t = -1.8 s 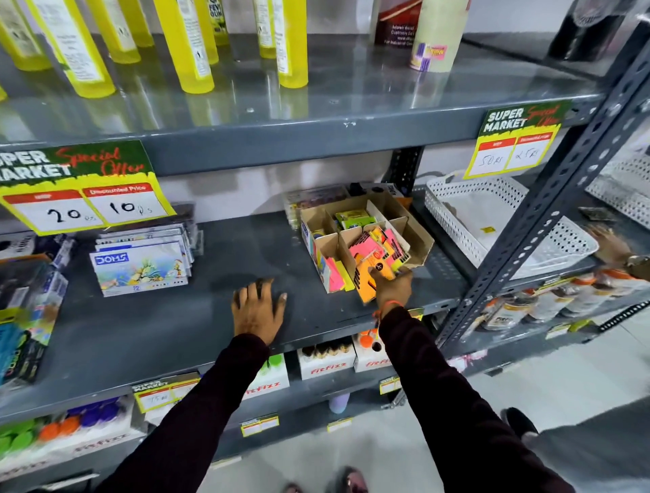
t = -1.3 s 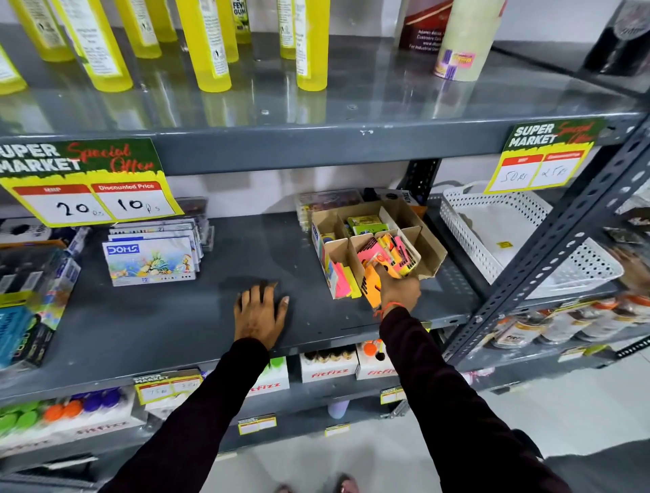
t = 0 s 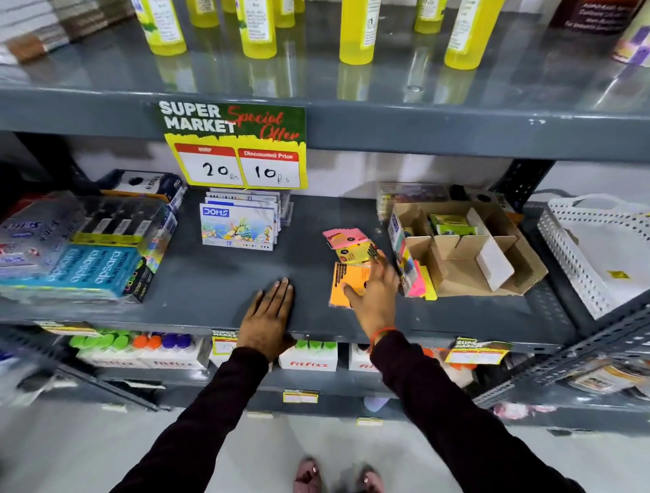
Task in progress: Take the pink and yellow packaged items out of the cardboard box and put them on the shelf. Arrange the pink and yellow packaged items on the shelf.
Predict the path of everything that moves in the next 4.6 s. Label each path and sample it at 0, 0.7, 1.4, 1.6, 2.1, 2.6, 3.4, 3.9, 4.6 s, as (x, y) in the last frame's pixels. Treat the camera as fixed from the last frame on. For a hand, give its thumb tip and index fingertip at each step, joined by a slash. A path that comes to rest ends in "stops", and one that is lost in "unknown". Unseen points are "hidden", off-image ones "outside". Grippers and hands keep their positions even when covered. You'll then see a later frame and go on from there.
orange sticky note pack: (348, 284) (298, 262) (301, 252) (301, 252) (301, 252) (301, 252) (301, 252) (301, 252) hidden
pink sticky note pack: (344, 238) (344, 235) (335, 230) (313, 251) (319, 293) (320, 293) (320, 293) (320, 293) hidden
yellow sticky note pack: (356, 253) (348, 250) (348, 250) (348, 250) (348, 250) (340, 225) (335, 229) stops
orange sticky note pack: hidden (354, 256) (354, 256) (354, 256) (354, 256) (354, 256) (350, 240) (299, 247) (305, 254)
pink sticky note pack: hidden (366, 262) (366, 262) (366, 262) (366, 262) (366, 262) (366, 262) (366, 262) (312, 288)
left hand: (295, 361)/(289, 295) (302, 344)/(279, 303) (304, 349)/(279, 300) (297, 356)/(279, 301) (297, 349)/(280, 295) (301, 349)/(280, 297) (300, 346)/(279, 296) (293, 339)/(278, 299) (304, 360)/(280, 299)
right hand: (342, 286)/(367, 259) (305, 272)/(297, 258) (323, 235)/(350, 225) (308, 276)/(330, 256) (321, 295)/(339, 282) (329, 237)/(356, 233) (339, 255)/(361, 243) (289, 253)/(320, 247) (310, 307)/(323, 273)

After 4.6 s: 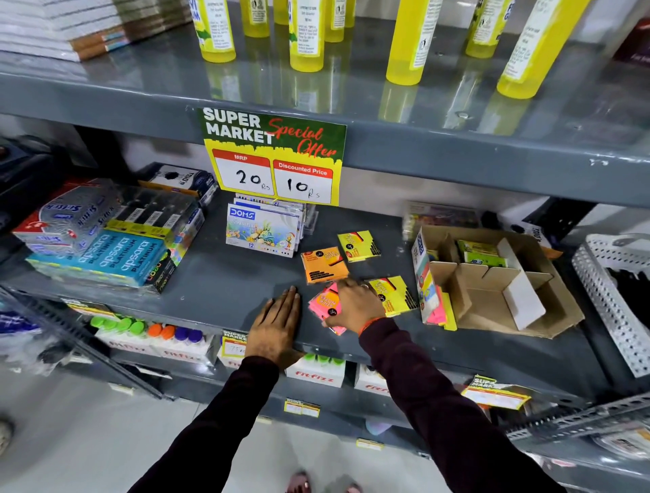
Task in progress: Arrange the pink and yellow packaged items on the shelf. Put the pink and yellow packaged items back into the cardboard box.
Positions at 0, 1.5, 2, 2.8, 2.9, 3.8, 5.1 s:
yellow sticky note pack: (359, 245) (370, 236) (485, 289) (481, 308) (481, 308) hidden hidden
orange sticky note pack: (324, 264) (324, 264) (324, 264) (324, 264) (324, 264) (324, 264) (348, 276)
pink sticky note pack: (329, 305) (338, 306) (338, 306) (334, 305) (331, 303) (484, 296) (481, 311)
yellow sticky note pack: (392, 295) (374, 241) (487, 289) (481, 308) (481, 308) hidden hidden
left hand: (311, 373)/(294, 307) (308, 343)/(292, 304) (295, 347)/(298, 310) (293, 353)/(299, 310) (294, 348)/(298, 311) (310, 358)/(298, 310) (311, 356)/(298, 318)
right hand: (323, 321)/(341, 287) (361, 251)/(387, 252) (468, 289)/(499, 297) (336, 315)/(359, 292) (323, 329)/(351, 296) (476, 307)/(499, 306) (333, 300)/(365, 283)

